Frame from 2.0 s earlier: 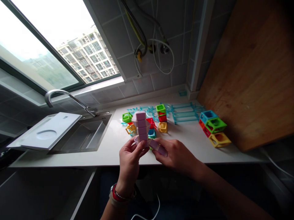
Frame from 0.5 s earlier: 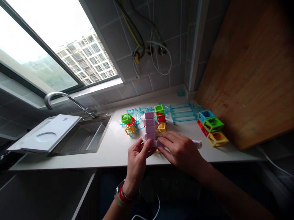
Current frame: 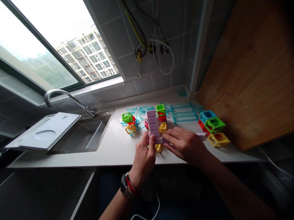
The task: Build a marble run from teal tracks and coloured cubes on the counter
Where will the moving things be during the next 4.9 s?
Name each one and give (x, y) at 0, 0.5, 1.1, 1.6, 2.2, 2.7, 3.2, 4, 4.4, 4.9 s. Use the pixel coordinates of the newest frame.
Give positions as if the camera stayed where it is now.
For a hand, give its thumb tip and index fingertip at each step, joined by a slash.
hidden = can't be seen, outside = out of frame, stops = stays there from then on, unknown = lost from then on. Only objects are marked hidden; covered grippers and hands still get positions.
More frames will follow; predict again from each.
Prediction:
lilac twist snake puzzle: (155, 133) (150, 133) (142, 145) (140, 143) (154, 109) (161, 105) (162, 110) (165, 111) (165, 111) (162, 112)
left hand: (155, 136)/(157, 141) (149, 136)/(156, 155) (138, 147)/(155, 165) (145, 160)/(144, 131) (154, 115)/(161, 102) (161, 109)/(169, 103) (165, 117)/(169, 107) (168, 117)/(170, 107) (166, 119)/(171, 103) (155, 121)/(163, 100)
right hand: (164, 142)/(162, 137) (164, 140)/(160, 136) (157, 150)/(143, 148) (154, 144)/(148, 136) (162, 109)/(159, 111) (168, 110)/(167, 110) (175, 113)/(171, 109) (175, 110)/(172, 108) (173, 109)/(169, 103) (175, 109)/(170, 104)

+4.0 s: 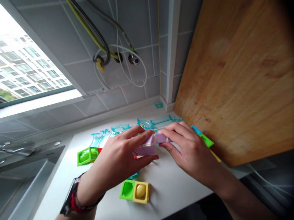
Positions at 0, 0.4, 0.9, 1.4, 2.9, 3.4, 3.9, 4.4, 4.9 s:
lilac twist snake puzzle: (148, 145) (149, 146) (145, 148) (148, 145) (151, 152) (159, 149) (156, 152) (158, 149) (154, 152)
left hand: (155, 155)/(155, 137) (153, 159)/(155, 132) (135, 165)/(143, 130) (151, 156)/(153, 133) (147, 155)/(156, 143) (146, 155)/(157, 145) (145, 157)/(154, 149) (147, 151)/(156, 147) (141, 154)/(149, 152)
right hand: (162, 142)/(158, 138) (160, 140)/(153, 131) (163, 140)/(155, 134) (159, 142)/(154, 136) (162, 154)/(167, 164) (167, 152)/(166, 160) (162, 157)/(170, 163) (161, 156)/(167, 163) (155, 154)/(164, 165)

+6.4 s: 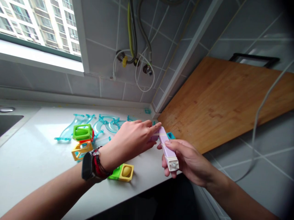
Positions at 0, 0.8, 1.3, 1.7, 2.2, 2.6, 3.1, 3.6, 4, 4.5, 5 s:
lilac twist snake puzzle: (160, 134) (160, 131) (158, 134) (160, 130) (164, 136) (161, 137) (159, 158) (165, 142) (173, 144) (176, 153) (176, 155)
left hand: (155, 139)/(160, 127) (147, 141)/(161, 126) (148, 141)/(165, 130) (149, 138)/(165, 127) (157, 146)/(175, 127) (158, 151)/(168, 130) (162, 131)/(172, 141) (171, 152)/(175, 137) (177, 155)/(185, 121) (174, 154)/(190, 140) (177, 166)/(194, 140)
right hand: (165, 142)/(159, 149) (166, 133)/(168, 144) (172, 133)/(171, 144) (167, 139)/(172, 142) (183, 133)/(177, 145) (176, 136)/(164, 152) (188, 144)/(176, 156) (182, 148)/(176, 144) (196, 147)/(187, 143) (188, 152)/(188, 167) (194, 178)/(191, 157)

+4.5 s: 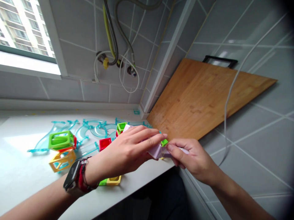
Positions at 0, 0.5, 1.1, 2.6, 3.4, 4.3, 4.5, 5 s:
lilac twist snake puzzle: (155, 150) (155, 152) (156, 157) (150, 158) (152, 166) (151, 164) (152, 165) (149, 164)
left hand: (153, 152)/(166, 137) (154, 162)/(169, 136) (156, 169)/(172, 142) (157, 173)/(156, 158) (160, 186)/(157, 167) (157, 182)/(155, 166) (156, 181)/(155, 164) (154, 191)/(155, 171)
right hand: (166, 148)/(168, 162) (170, 171)/(168, 153) (172, 172)/(169, 161) (162, 157)/(159, 156) (162, 165)/(166, 165) (162, 165)/(163, 163) (162, 163)/(163, 163) (174, 170)/(160, 155)

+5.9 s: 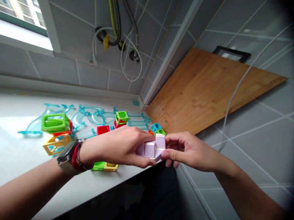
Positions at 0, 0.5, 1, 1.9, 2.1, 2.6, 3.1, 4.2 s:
lilac twist snake puzzle: (151, 150) (150, 154) (153, 138) (154, 150) (152, 144) (152, 144) (153, 146) (151, 140)
left hand: (155, 167)/(148, 156) (155, 170)/(146, 159) (152, 142)/(152, 130) (155, 159)/(156, 145) (157, 156)/(155, 144) (164, 157)/(157, 144) (156, 155)/(153, 143) (157, 147)/(160, 133)
right hand: (161, 159)/(160, 156) (164, 163)/(156, 160) (167, 156)/(161, 137) (161, 137)/(159, 150) (165, 162)/(159, 141) (162, 156)/(159, 149) (165, 144)/(159, 143) (166, 153)/(165, 145)

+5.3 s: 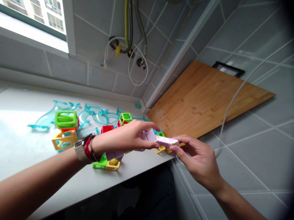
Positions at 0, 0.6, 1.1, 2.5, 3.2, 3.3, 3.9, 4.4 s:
lilac twist snake puzzle: (151, 137) (149, 142) (152, 145) (158, 144) (161, 153) (164, 154) (158, 146) (163, 149)
left hand: (161, 147)/(160, 136) (160, 153)/(159, 141) (153, 158)/(157, 138) (158, 126)/(157, 126) (158, 138)/(162, 127) (157, 136)/(164, 127) (163, 138)/(169, 133) (162, 157)/(172, 137)
right hand: (172, 147)/(171, 140) (164, 151)/(161, 146) (159, 138)/(157, 134) (158, 143)/(151, 143) (157, 157)/(154, 149) (160, 156)/(158, 148) (166, 145)/(167, 134) (173, 158)/(173, 146)

